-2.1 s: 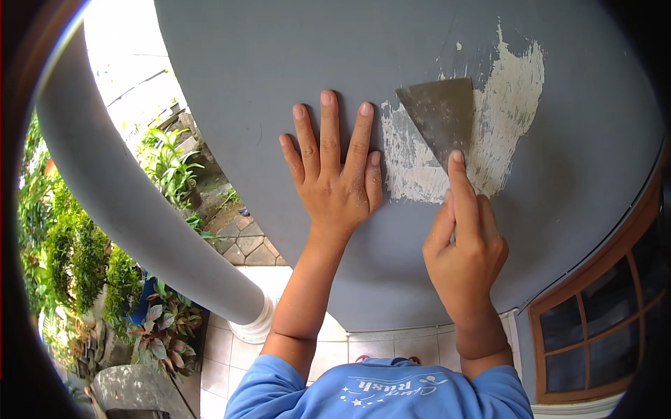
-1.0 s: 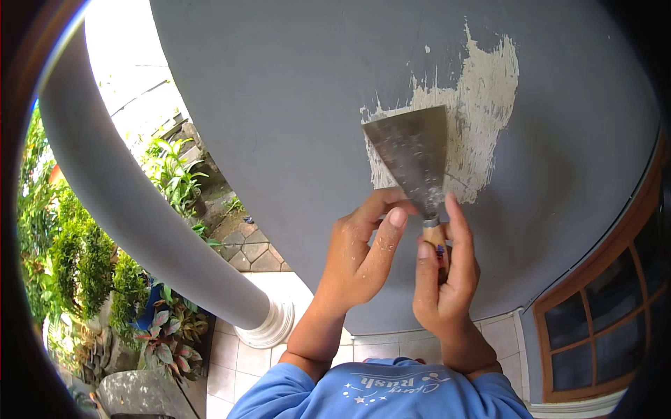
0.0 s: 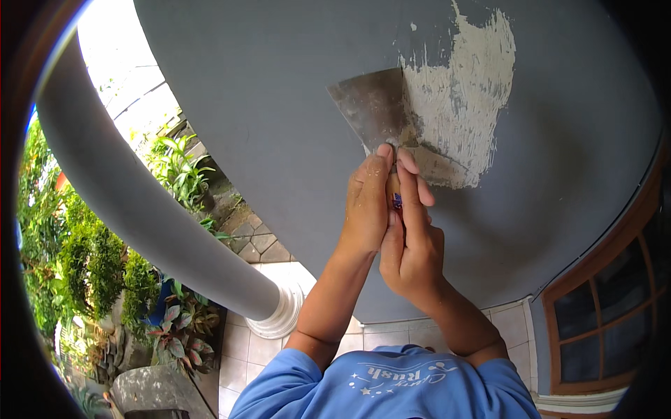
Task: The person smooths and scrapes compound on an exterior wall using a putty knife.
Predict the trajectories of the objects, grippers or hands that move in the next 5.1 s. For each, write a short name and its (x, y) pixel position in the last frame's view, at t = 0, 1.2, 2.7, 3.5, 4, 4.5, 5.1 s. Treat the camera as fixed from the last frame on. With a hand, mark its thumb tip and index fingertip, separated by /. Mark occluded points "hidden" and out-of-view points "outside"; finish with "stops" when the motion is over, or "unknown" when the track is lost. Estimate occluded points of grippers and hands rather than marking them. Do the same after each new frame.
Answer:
metal putty knife with wooden handle: (384, 131) (398, 161) (410, 176) (409, 161) (405, 171) (402, 165) (406, 152)
left hand: (377, 147)/(413, 168) (397, 172)/(428, 195) (409, 193)/(435, 223) (410, 173)/(443, 210) (405, 181)/(434, 214) (399, 174)/(430, 210) (404, 165)/(436, 207)
right hand: (394, 220)/(406, 170) (405, 237)/(420, 187) (406, 263)/(421, 213) (416, 254)/(427, 202) (406, 255)/(419, 206) (402, 254)/(415, 203) (402, 248)/(421, 195)

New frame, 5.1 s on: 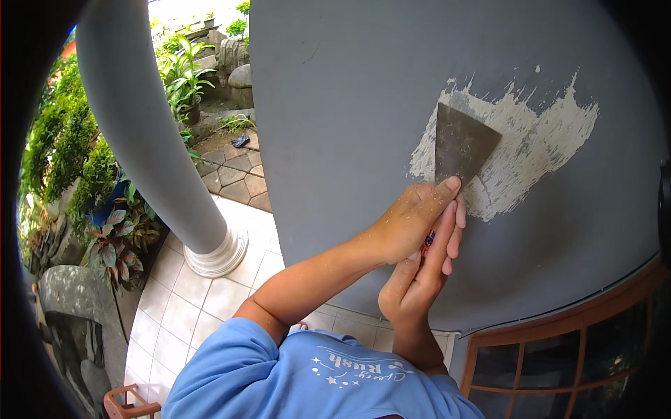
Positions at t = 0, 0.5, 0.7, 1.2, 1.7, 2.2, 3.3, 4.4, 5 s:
metal putty knife with wooden handle: (458, 160) (436, 189) (434, 187) (434, 185) (429, 197) (437, 175) (494, 196) (496, 163) (503, 145)
left hand: (453, 171)/(460, 224) (430, 197)/(437, 242) (427, 199)/(432, 244) (429, 192)/(437, 236) (425, 201)/(428, 243) (435, 184)/(436, 230) unknown
right hand: (408, 247)/(450, 206) (393, 265)/(430, 226) (392, 265)/(427, 227) (396, 264)/(428, 224) (378, 267)/(415, 231) (396, 253)/(433, 216) (464, 236)/(485, 221) (480, 210)/(490, 180) (487, 185)/(501, 152)

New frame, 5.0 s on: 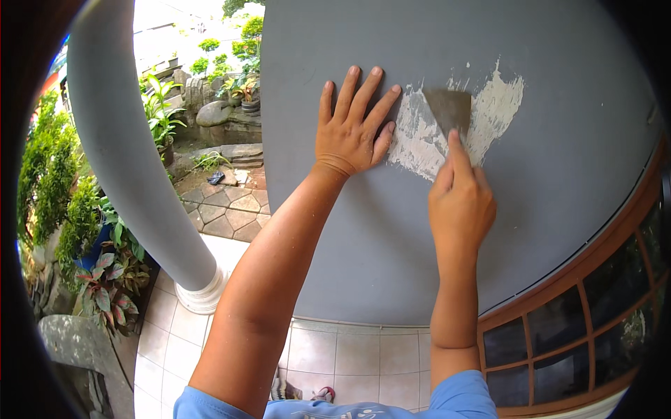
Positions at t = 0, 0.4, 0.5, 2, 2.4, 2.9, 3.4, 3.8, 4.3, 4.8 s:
metal putty knife with wooden handle: (453, 123) (442, 130) (441, 137) (419, 140) (420, 138) (416, 147) (415, 147) (414, 141) (425, 125) (425, 125)
right hand: (447, 154)/(452, 128) (442, 167)/(444, 139) (433, 174)/(432, 146) (399, 174)/(413, 141) (398, 180)/(412, 148) (395, 178)/(410, 146) (394, 177)/(409, 145) (393, 181)/(407, 148) (403, 166)/(417, 132) (403, 167)/(416, 133)

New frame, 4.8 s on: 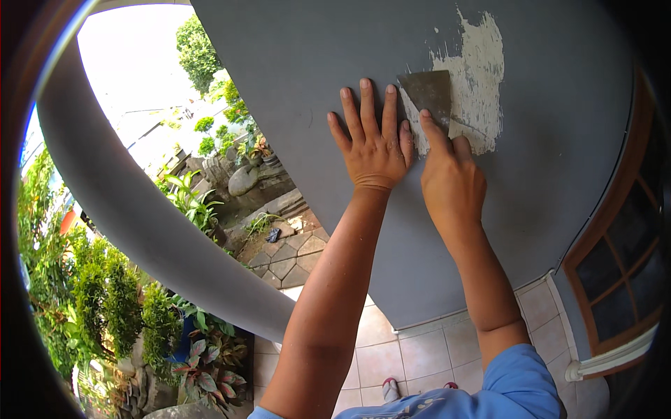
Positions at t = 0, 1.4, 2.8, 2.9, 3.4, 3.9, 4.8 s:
metal putty knife with wooden handle: (433, 106) (475, 64) (472, 80) (474, 83) (466, 79) (463, 51) (474, 39)
right hand: (435, 154)/(430, 117) (477, 104)/(473, 78) (484, 111)/(478, 85) (477, 125)/(473, 96) (471, 120)/(465, 93) (473, 98)/(465, 63) (480, 84)/(477, 54)

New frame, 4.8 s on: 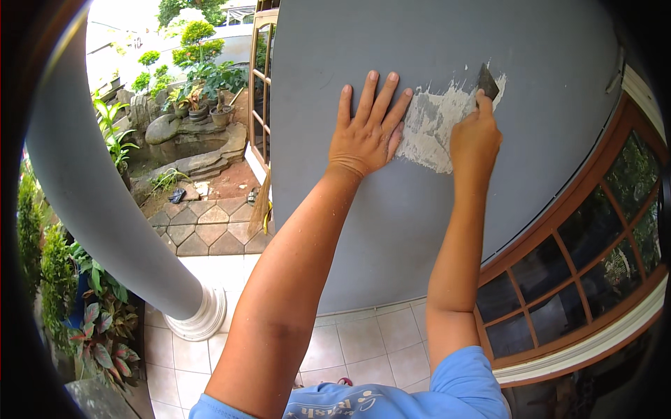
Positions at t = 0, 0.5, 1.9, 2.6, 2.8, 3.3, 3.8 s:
metal putty knife with wooden handle: (486, 90) (465, 115) (486, 111) (466, 124) (480, 115) (519, 120) (503, 110)
right hand: (474, 122)/(480, 100) (460, 139)/(463, 122) (469, 142)/(481, 122) (464, 148)/(470, 127) (467, 146)/(480, 125) (510, 131)/(514, 123) (495, 134)/(503, 115)

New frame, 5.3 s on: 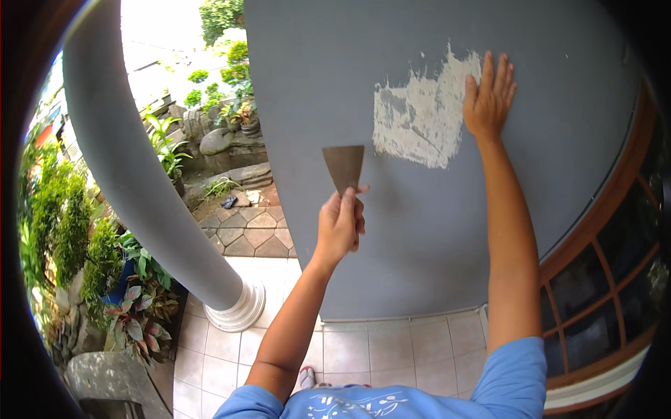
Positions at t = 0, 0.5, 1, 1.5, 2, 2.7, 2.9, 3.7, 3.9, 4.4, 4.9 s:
metal putty knife with wooden handle: (345, 180) (367, 139) (364, 154) (360, 175) (362, 177) (363, 188) (366, 186) (374, 150) (373, 178) (366, 179) (367, 181)
left hand: (348, 185)/(365, 191) (373, 140)/(384, 161) (369, 158)/(384, 170) (368, 170)/(380, 184) (367, 176)/(384, 187) (366, 186)/(382, 200) (371, 184)/(386, 199) (385, 151)/(403, 165) (380, 175)/(398, 183) (374, 179)/(391, 185) (373, 179)/(389, 187)

